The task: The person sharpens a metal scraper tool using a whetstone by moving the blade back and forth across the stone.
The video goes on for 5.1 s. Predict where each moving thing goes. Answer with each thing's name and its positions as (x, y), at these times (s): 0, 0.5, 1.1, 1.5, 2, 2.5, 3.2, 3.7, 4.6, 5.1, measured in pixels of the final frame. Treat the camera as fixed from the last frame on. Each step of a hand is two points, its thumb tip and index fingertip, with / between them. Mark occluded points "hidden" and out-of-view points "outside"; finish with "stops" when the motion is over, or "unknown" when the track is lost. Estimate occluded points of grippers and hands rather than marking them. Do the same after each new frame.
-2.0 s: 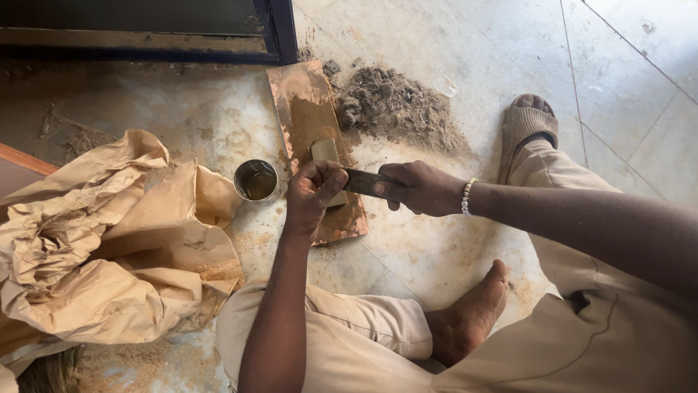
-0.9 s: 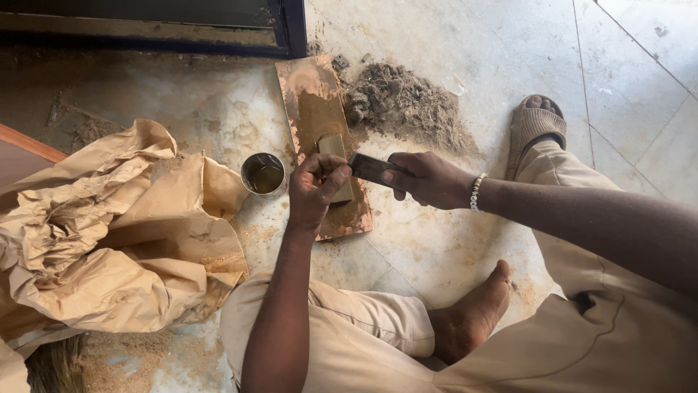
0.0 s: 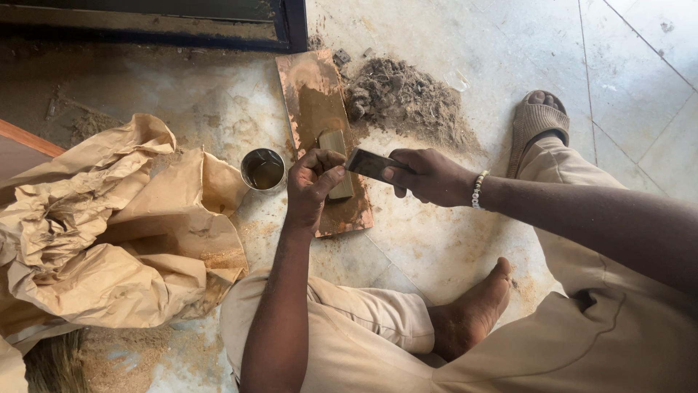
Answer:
metal scraper with dark handle: (384, 169) (386, 169) (389, 173) (381, 194) (369, 184) (381, 178) (382, 179) (371, 165) (354, 153) (375, 163)
small steel cup: (264, 170) (264, 170) (264, 170) (264, 170) (264, 170) (264, 170) (264, 170) (264, 170) (282, 183) (279, 185)
left hand: (342, 170)/(339, 160) (343, 171)/(341, 161) (345, 173)/(345, 165) (282, 163)/(278, 157) (250, 177)/(252, 176) (267, 199)/(259, 195) (267, 186)/(266, 182) (312, 172)/(317, 153) (282, 192)/(261, 164) (281, 188)/(260, 159)
right hand: (385, 172)/(396, 183) (385, 171)/(397, 185) (387, 178)/(393, 186) (355, 169)/(360, 203) (351, 176)/(351, 181) (365, 166)/(362, 178) (365, 152)/(361, 169) (353, 136)/(348, 150) (285, 171)/(279, 162) (304, 184)/(301, 173)

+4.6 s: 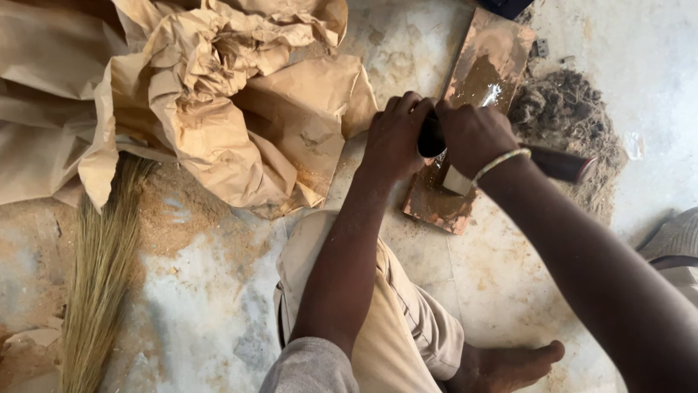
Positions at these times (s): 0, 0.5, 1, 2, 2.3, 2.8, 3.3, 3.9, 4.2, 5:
metal scraper with dark handle: (537, 160) (536, 181) (527, 173) (578, 193) (567, 215) (577, 189) (576, 187) (554, 202) (580, 185) (570, 209)
small steel cup: (430, 135) (429, 136) (414, 118) (394, 99) stops
left hand: (427, 145)/(435, 105) (433, 140)/(444, 101) (413, 145)/(410, 91) (455, 190)/(484, 147) (461, 216)/(473, 164) (476, 200)/(485, 140) (479, 207)/(485, 138) (468, 216)/(474, 142) (476, 210)/(487, 141) (471, 233)/(483, 160)
right hand: (451, 128)/(448, 115) (447, 150)/(451, 137) (523, 172)/(518, 156) (502, 183)/(491, 166) (494, 197)/(489, 183) (499, 158)/(491, 153) (498, 157)/(492, 151) (486, 168)/(483, 155) (510, 157)/(500, 140) (500, 177)/(488, 163)

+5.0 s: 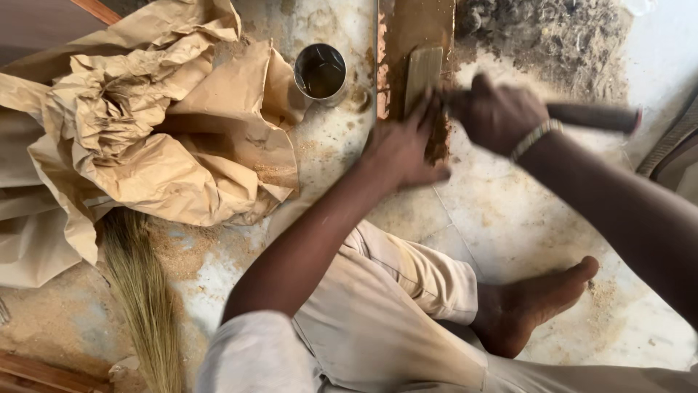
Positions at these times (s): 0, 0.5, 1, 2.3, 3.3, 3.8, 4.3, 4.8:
metal scraper with dark handle: (551, 111) (554, 98) (559, 93) (533, 160) (538, 107) (509, 136) (503, 130) (518, 139)
left hand: (446, 181)/(433, 98) (452, 166)/(434, 82) (458, 157)/(441, 73) (439, 208)/(426, 126) (384, 80)/(388, 74) (384, 81)/(390, 72) (385, 84)/(390, 73) (399, 105)/(397, 85)
right hand: (453, 110)/(441, 99) (457, 99)/(444, 84) (460, 93)/(451, 75) (442, 147)/(435, 133) (466, 130)/(437, 73) (472, 153)/(472, 140) (475, 156)/(492, 151) (457, 149)/(463, 98)

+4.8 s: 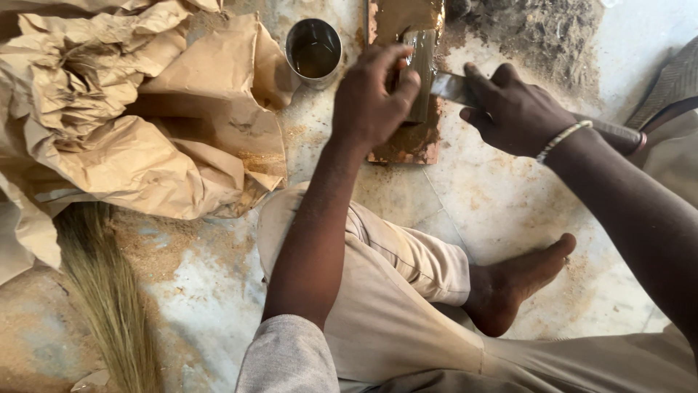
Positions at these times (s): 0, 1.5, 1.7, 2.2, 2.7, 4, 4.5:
metal scraper with dark handle: (523, 109) (534, 102) (544, 40) (456, 124) (529, 85) outside outside
small steel cup: (314, 51) (314, 51) (314, 51) (314, 51) (314, 51) (326, 56) (331, 58)
left hand: (412, 71)/(407, 50) (434, 159)/(427, 84) (444, 113)/(438, 29) (434, 164)/(420, 101) (437, 145)/(419, 79) (258, 33)/(259, 24) (259, 28)/(275, 33)
right hand: (463, 120)/(468, 68) (455, 99)/(439, 92) (464, 45)/(446, 32) (454, 135)/(439, 126) (455, 87)/(437, 79) (314, 40)/(319, 33) (317, 46)/(324, 41)

